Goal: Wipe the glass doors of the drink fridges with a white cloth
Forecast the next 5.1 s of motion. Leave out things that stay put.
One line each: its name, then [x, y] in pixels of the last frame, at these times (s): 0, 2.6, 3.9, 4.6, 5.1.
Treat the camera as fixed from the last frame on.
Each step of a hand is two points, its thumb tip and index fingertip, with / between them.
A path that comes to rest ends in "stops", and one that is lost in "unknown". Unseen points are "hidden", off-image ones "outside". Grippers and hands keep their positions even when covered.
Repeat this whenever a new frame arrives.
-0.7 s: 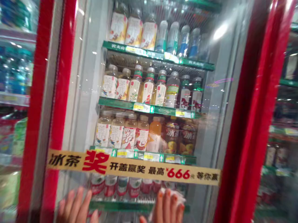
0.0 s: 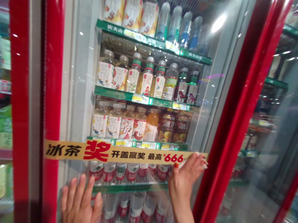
white cloth: [198, 161] [67, 151] [102, 153] [137, 181] [145, 176]
left hand: [98, 190]/[92, 182] [111, 173]/[98, 147] [128, 175]/[116, 146] [153, 213]/[153, 172] [157, 207]/[162, 172]

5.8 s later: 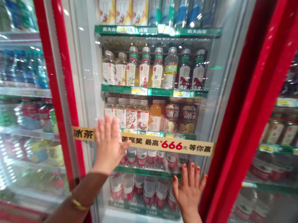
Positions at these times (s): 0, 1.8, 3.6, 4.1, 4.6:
white cloth: [105, 125] [86, 161] [122, 146] [127, 130] [157, 128]
left hand: [132, 150]/[118, 126] [111, 166]/[93, 159] [133, 160]/[121, 133] [131, 149]/[131, 123] [151, 161]/[168, 137]

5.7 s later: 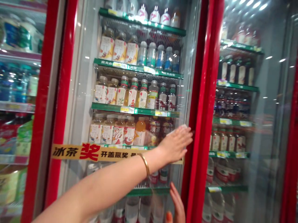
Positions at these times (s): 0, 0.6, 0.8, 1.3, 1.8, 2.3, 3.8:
white cloth: [184, 131] [175, 120] [134, 123] [121, 114] [124, 91] hidden [134, 178]
left hand: [186, 148]/[193, 132] [93, 128]/[92, 110] [91, 121]/[85, 103] [92, 121]/[91, 105] [104, 101]/[99, 80] [103, 101]/[99, 81] [98, 113]/[93, 96]

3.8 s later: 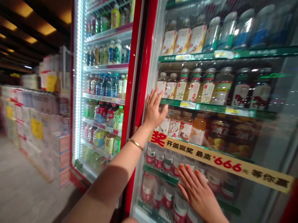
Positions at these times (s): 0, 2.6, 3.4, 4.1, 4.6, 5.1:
white cloth: [200, 177] hidden outside [114, 166] [118, 121] outside
red-framed glass fridge door with yellow banner: [205, 115] hidden [24, 111] [6, 107] outside hidden

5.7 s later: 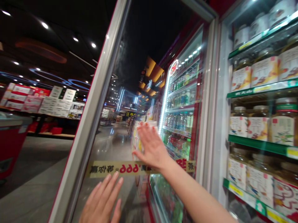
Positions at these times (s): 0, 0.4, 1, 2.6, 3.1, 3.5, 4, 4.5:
white cloth: [148, 131] [131, 135] [189, 186] outside outside [185, 215] [186, 144] [166, 122]
left hand: [122, 194]/[123, 178] [118, 172]/[113, 155] [113, 174]/[115, 157] [115, 175]/[115, 158] stops
right hand: [134, 146]/[140, 123] [130, 147]/[129, 126] [165, 187]/[176, 172] outside outside/[155, 216] [152, 208]/[164, 192] [172, 152]/[186, 142] [152, 135]/[162, 117]

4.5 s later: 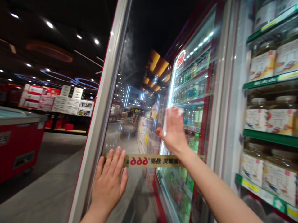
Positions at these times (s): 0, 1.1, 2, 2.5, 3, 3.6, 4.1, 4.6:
white cloth: [176, 116] [149, 81] [199, 129] [195, 145] [166, 158] [205, 153] [203, 130] [178, 129]
right hand: [162, 130]/[170, 111] [139, 94]/[140, 78] [184, 132]/[195, 121] [182, 154]/[193, 142] [163, 166]/[167, 151] [188, 156]/[201, 145] [187, 132]/[201, 123] [161, 142]/[171, 125]

